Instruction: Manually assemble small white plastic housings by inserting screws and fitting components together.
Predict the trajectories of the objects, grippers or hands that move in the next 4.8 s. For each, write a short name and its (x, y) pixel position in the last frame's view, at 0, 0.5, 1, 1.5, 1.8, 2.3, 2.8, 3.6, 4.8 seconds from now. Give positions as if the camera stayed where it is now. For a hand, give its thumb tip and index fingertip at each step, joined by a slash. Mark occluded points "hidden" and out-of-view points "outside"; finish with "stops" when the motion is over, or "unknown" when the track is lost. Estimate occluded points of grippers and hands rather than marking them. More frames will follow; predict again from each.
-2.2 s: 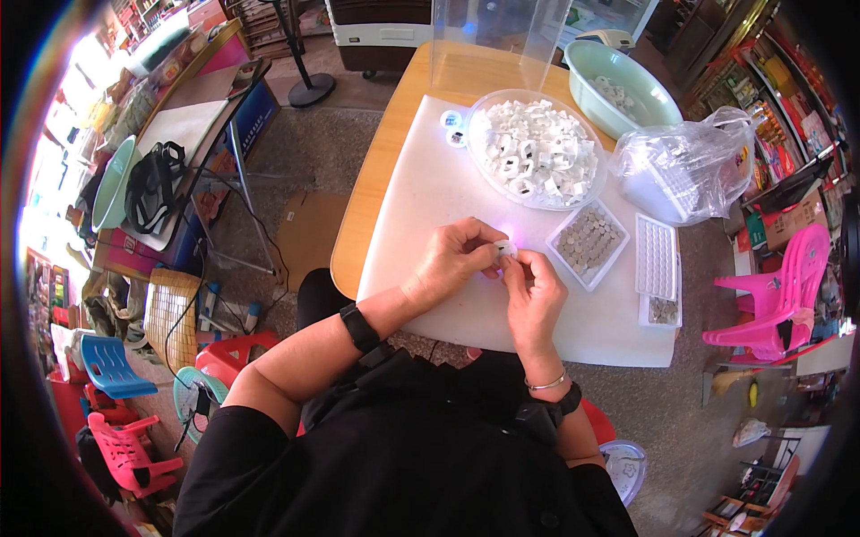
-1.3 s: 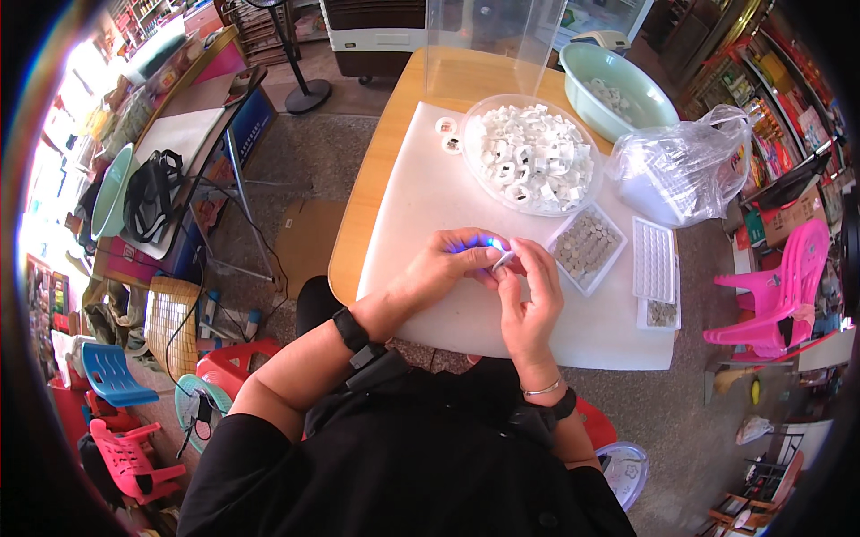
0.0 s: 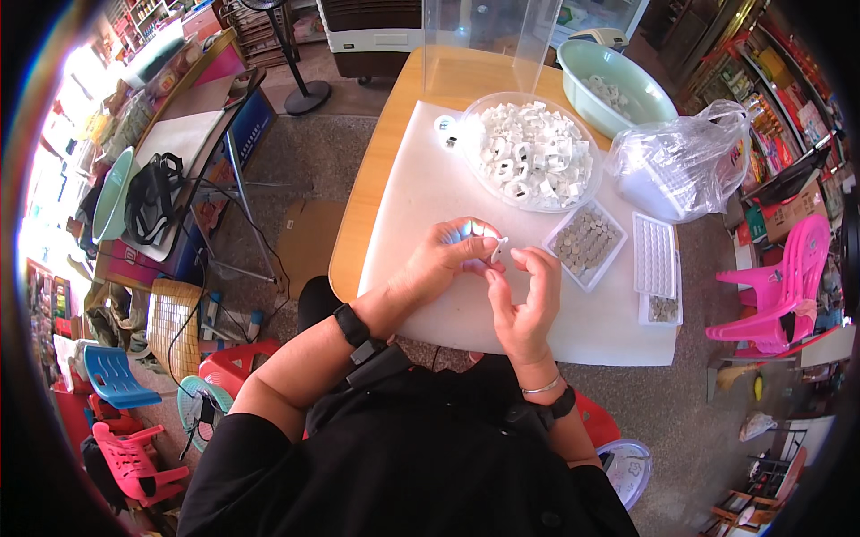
left hand: (491, 240)/(497, 243) (499, 255)/(501, 253) (491, 250)/(500, 251) (495, 252)/(504, 254) (498, 255)/(502, 259) (499, 255)/(503, 257) (491, 241)/(501, 244) (500, 255)/(503, 261) (495, 256)/(503, 252)
right hand: (502, 270)/(517, 251) (495, 274)/(511, 268) (508, 271)/(522, 265) (503, 270)/(509, 244) (504, 271)/(512, 248) (501, 271)/(513, 245) (513, 270)/(518, 249) (509, 270)/(515, 246) (499, 271)/(512, 259)

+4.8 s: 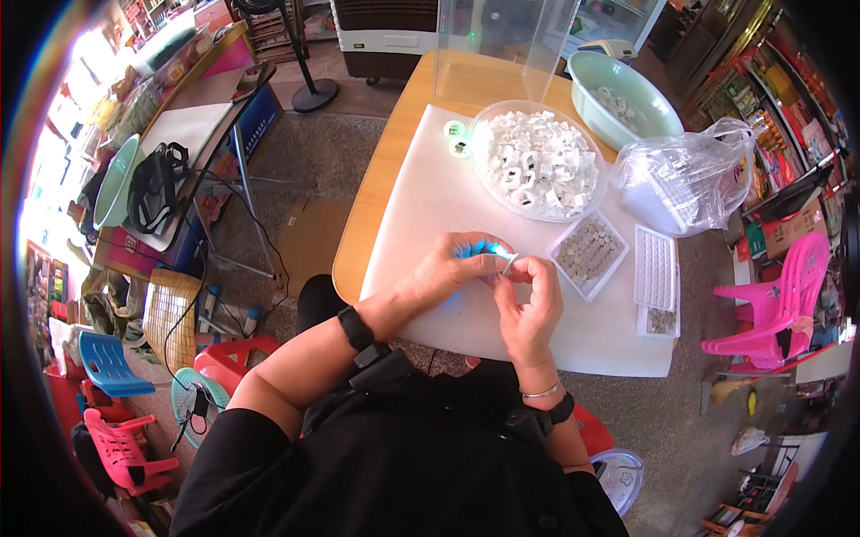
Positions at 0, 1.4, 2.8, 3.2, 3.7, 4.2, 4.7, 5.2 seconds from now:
right hand: (502, 277)/(516, 266) (501, 279)/(520, 273) (502, 277)/(519, 265) (503, 280)/(516, 273) (496, 280)/(518, 279) (502, 281)/(518, 274) (503, 285)/(517, 284) (514, 277)/(521, 253)

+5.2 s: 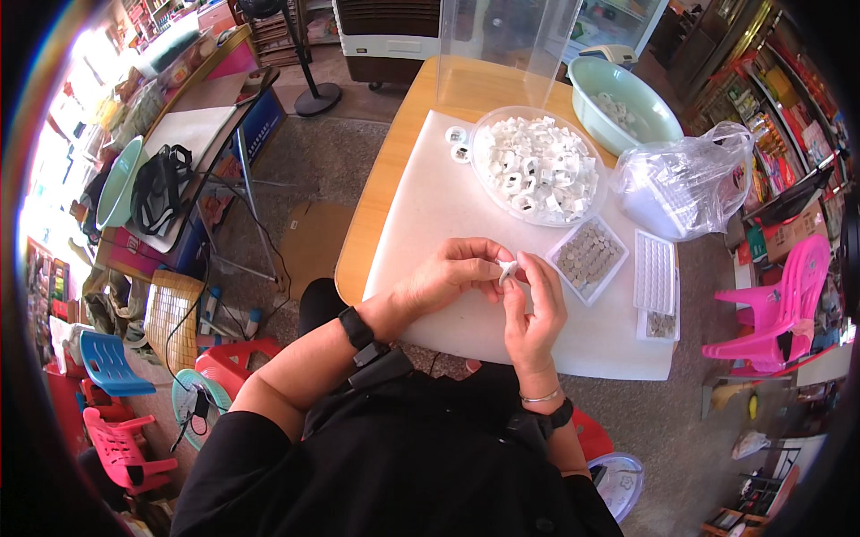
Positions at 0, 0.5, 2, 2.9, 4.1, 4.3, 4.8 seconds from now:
right hand: (514, 281)/(522, 257) (512, 284)/(520, 261) (517, 282)/(522, 263) (497, 285)/(517, 273) (498, 288)/(511, 288) (499, 282)/(518, 273) (500, 288)/(516, 278)

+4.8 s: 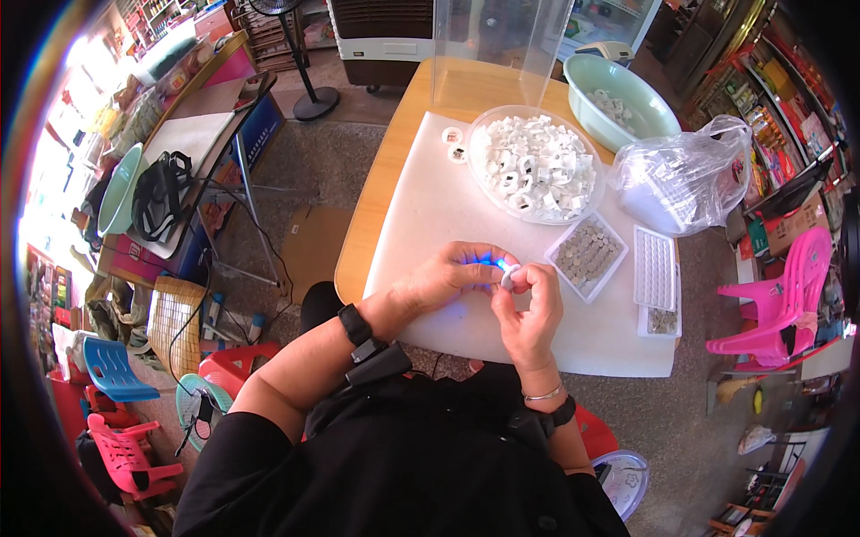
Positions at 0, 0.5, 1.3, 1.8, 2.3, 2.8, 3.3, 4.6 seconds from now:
white round housing with flashing LED: (509, 274) (508, 261) (435, 118) (466, 120) (476, 119) stops
left hand: (501, 275)/(512, 269) (501, 266)/(511, 258) (441, 125)/(447, 124) (456, 119)/(470, 107) (455, 138)/(452, 132) (485, 107)/(469, 112) (474, 101)/(474, 104) (475, 116)/(472, 113)
right hand: (499, 287)/(515, 277) (508, 281)/(521, 264) (501, 280)/(500, 271) (499, 280)/(498, 272) stops

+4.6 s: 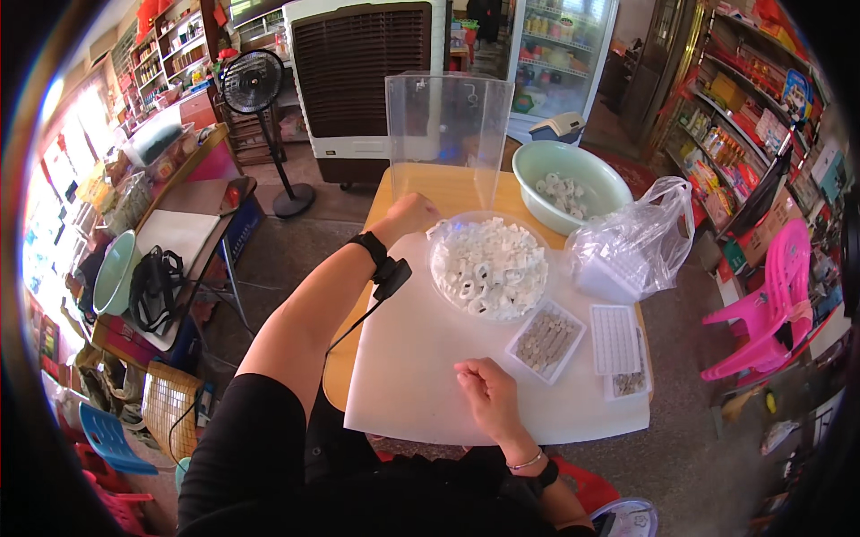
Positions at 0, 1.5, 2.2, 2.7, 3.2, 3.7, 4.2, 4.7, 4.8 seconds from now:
white round housing with black slot: hidden (485, 326) (489, 357) (474, 352) (469, 362) (472, 365) (474, 374) stops
tiny metal part: hidden hidden hidden hidden hidden (526, 361) (480, 372) stops
left hand: (436, 220)/(434, 217) (469, 325)/(484, 315) (473, 349)/(491, 345) (461, 352)/(481, 347) (455, 356)/(474, 353) (456, 358)/(479, 353) (461, 366)/(481, 363) stops
right hand: (462, 374)/(460, 368) (496, 328)/(494, 321) (501, 353)/(500, 351) (504, 353)/(499, 354) (541, 363)/(542, 357) (533, 364)/(534, 359) (484, 380)/(484, 371) stops

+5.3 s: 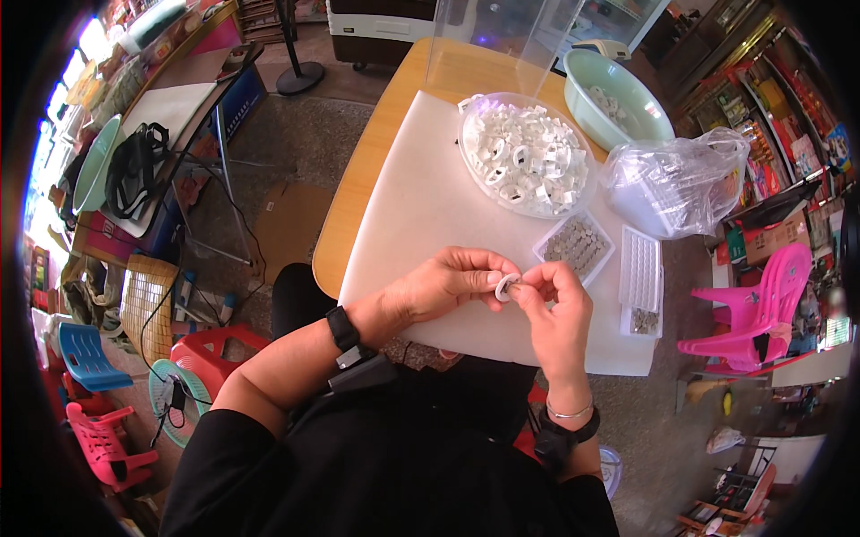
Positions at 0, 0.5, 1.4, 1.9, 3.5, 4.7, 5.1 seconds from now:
white round housing with black slot: (507, 286) (496, 264) (504, 272) (506, 276) (507, 285) (507, 282) (508, 289)
tiny metal part: hidden hidden (554, 275) (515, 274) hidden hidden hidden
left hand: (497, 273)/(514, 277) (483, 254)/(502, 256) (491, 259)/(510, 264) (494, 261)/(512, 267) (499, 273)/(513, 277) (499, 266)/(510, 273) (500, 278)/(512, 280)
right hand: (516, 284)/(526, 283) (570, 269)/(571, 262) (558, 279)/(557, 273) (523, 283)/(526, 271) (516, 284)/(524, 277) stops

